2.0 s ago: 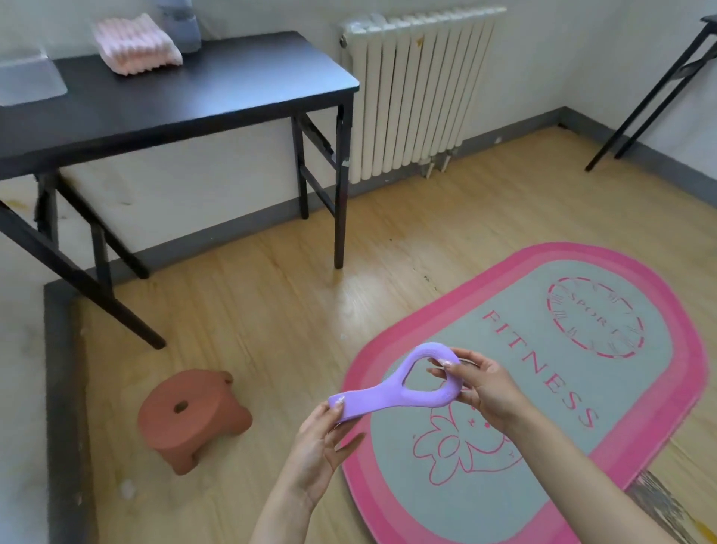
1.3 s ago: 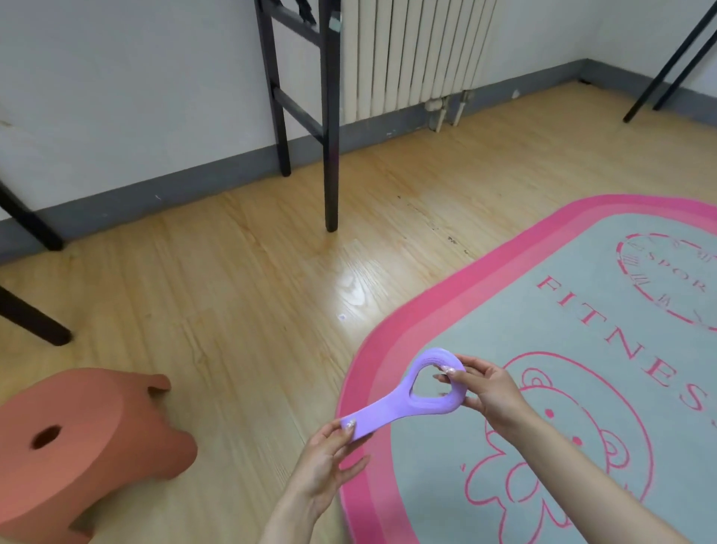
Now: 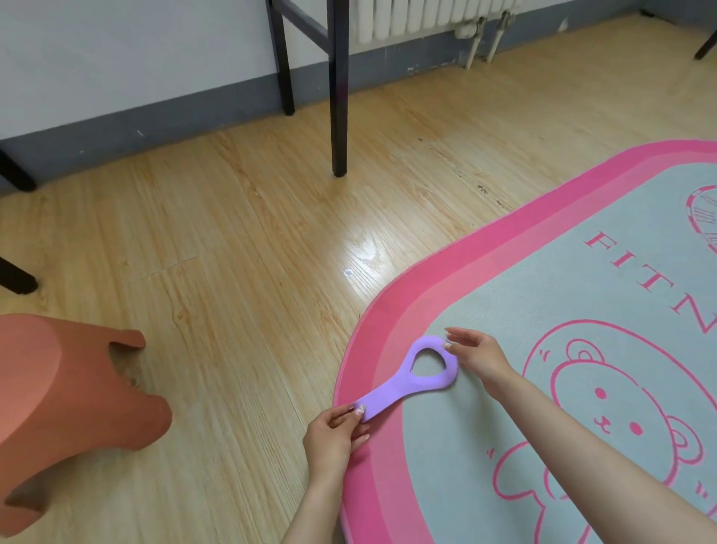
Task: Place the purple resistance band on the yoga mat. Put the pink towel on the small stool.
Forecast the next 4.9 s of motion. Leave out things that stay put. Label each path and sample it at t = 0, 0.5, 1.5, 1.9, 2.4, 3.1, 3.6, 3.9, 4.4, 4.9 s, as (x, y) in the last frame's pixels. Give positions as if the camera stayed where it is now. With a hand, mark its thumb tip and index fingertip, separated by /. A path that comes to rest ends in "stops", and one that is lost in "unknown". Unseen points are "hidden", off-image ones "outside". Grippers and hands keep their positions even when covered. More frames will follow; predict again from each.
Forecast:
left hand: (362, 412)/(355, 409) (333, 406)/(334, 406) unknown
right hand: (444, 347)/(446, 332) (428, 319)/(426, 299) unknown

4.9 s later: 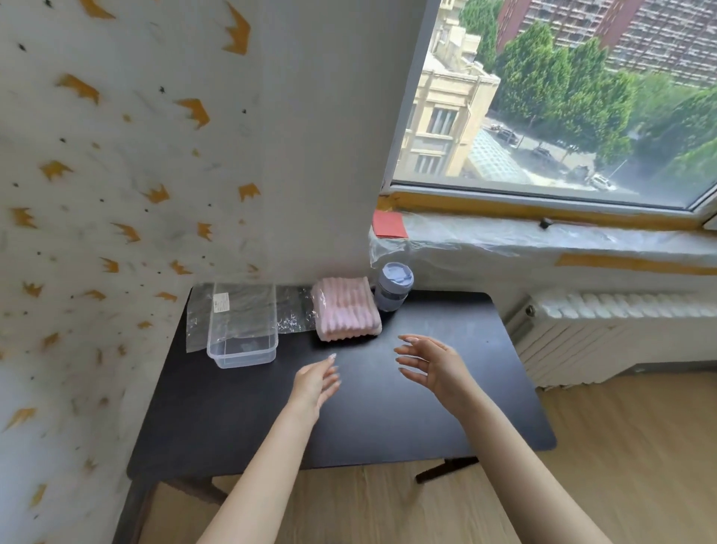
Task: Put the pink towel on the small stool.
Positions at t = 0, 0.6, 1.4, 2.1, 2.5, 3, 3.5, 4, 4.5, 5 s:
folded pink towel: (345, 308) (345, 308) (361, 293) (388, 340) (341, 511) outside outside outside outside outside
left hand: (335, 357)/(335, 362) (340, 324)/(339, 330) (364, 308)/(362, 303) (378, 373)/(368, 352) outside/(301, 522) outside unknown
right hand: (411, 342)/(399, 339) (411, 330)/(403, 329) (404, 319)/(398, 324) (415, 343)/(397, 339) outside/(352, 515) outside unknown

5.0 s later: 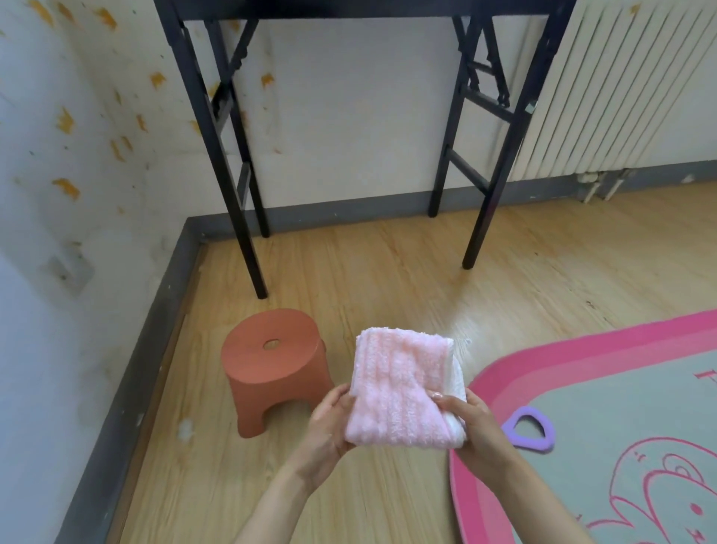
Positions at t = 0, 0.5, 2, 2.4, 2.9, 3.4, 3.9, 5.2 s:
folded pink towel: (404, 388) (413, 386) (474, 402) (468, 406) (393, 405) (360, 400) (359, 406) (349, 387)
small red-brown plastic stool: (276, 362) (276, 363) (366, 441) (362, 428) (366, 445) stops
left hand: (364, 393)/(372, 388) (298, 383)/(279, 344) (387, 493)/(395, 412) (378, 474)/(392, 402) (342, 385)/(372, 385) (329, 397)/(318, 377) (330, 407)/(326, 384) (283, 315)/(274, 285)
right hand: (424, 405)/(417, 386) (439, 414)/(424, 384) (498, 420)/(485, 400) (498, 424)/(480, 400) (419, 406)/(409, 391) (384, 392)/(394, 365) (387, 405)/(386, 372) (380, 334)/(383, 300)

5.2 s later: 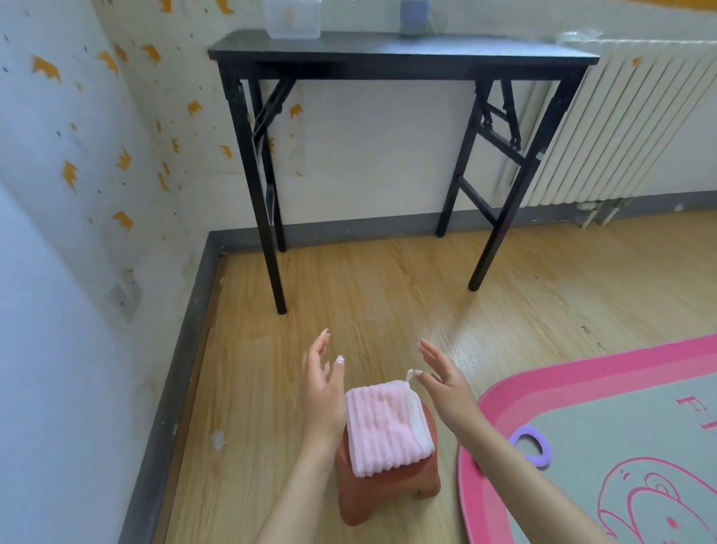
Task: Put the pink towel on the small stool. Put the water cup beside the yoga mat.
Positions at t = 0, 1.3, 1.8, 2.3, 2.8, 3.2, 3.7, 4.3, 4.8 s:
left hand: (338, 356)/(329, 328) outside unknown
right hand: (415, 371)/(416, 340) outside unknown

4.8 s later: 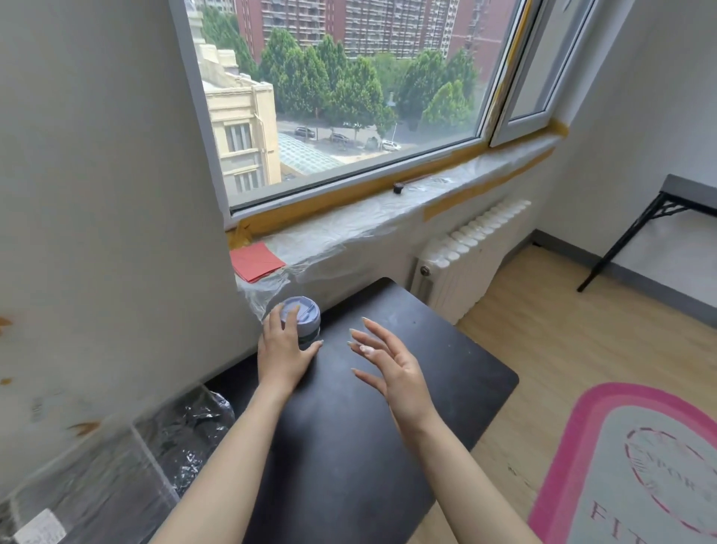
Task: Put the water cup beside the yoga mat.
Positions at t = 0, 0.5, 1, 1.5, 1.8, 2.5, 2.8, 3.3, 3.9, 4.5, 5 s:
lavender-blue lidded water cup: (300, 322) (302, 322) (316, 333) (359, 376) (462, 539) hidden hidden hidden hidden outside outside
left hand: (321, 344)/(296, 309) (324, 330)/(292, 296) (334, 341)/(314, 304) (398, 403)/(361, 329) outside/(480, 477) unknown
right hand: (363, 349)/(359, 321) (371, 353)/(365, 328) (378, 366)/(370, 340) (407, 430)/(429, 362) outside/(523, 466) unknown

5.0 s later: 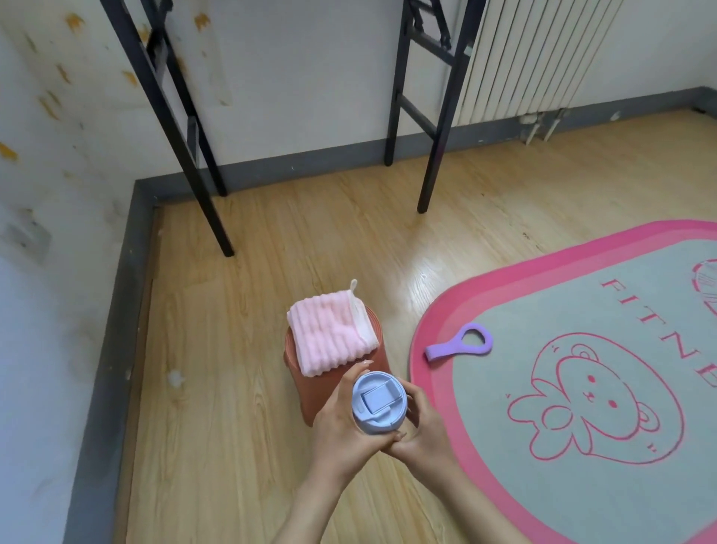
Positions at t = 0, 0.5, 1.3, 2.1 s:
lavender-blue lidded water cup: (379, 403) (375, 419) (368, 431) (365, 431)
left hand: (405, 434)/(375, 368) (394, 443)/(370, 392) (382, 453)/(365, 407) (379, 458)/(364, 402)
right hand: (376, 437)/(390, 382) (372, 448)/(382, 403) (363, 456)/(368, 417) (363, 465)/(364, 413)

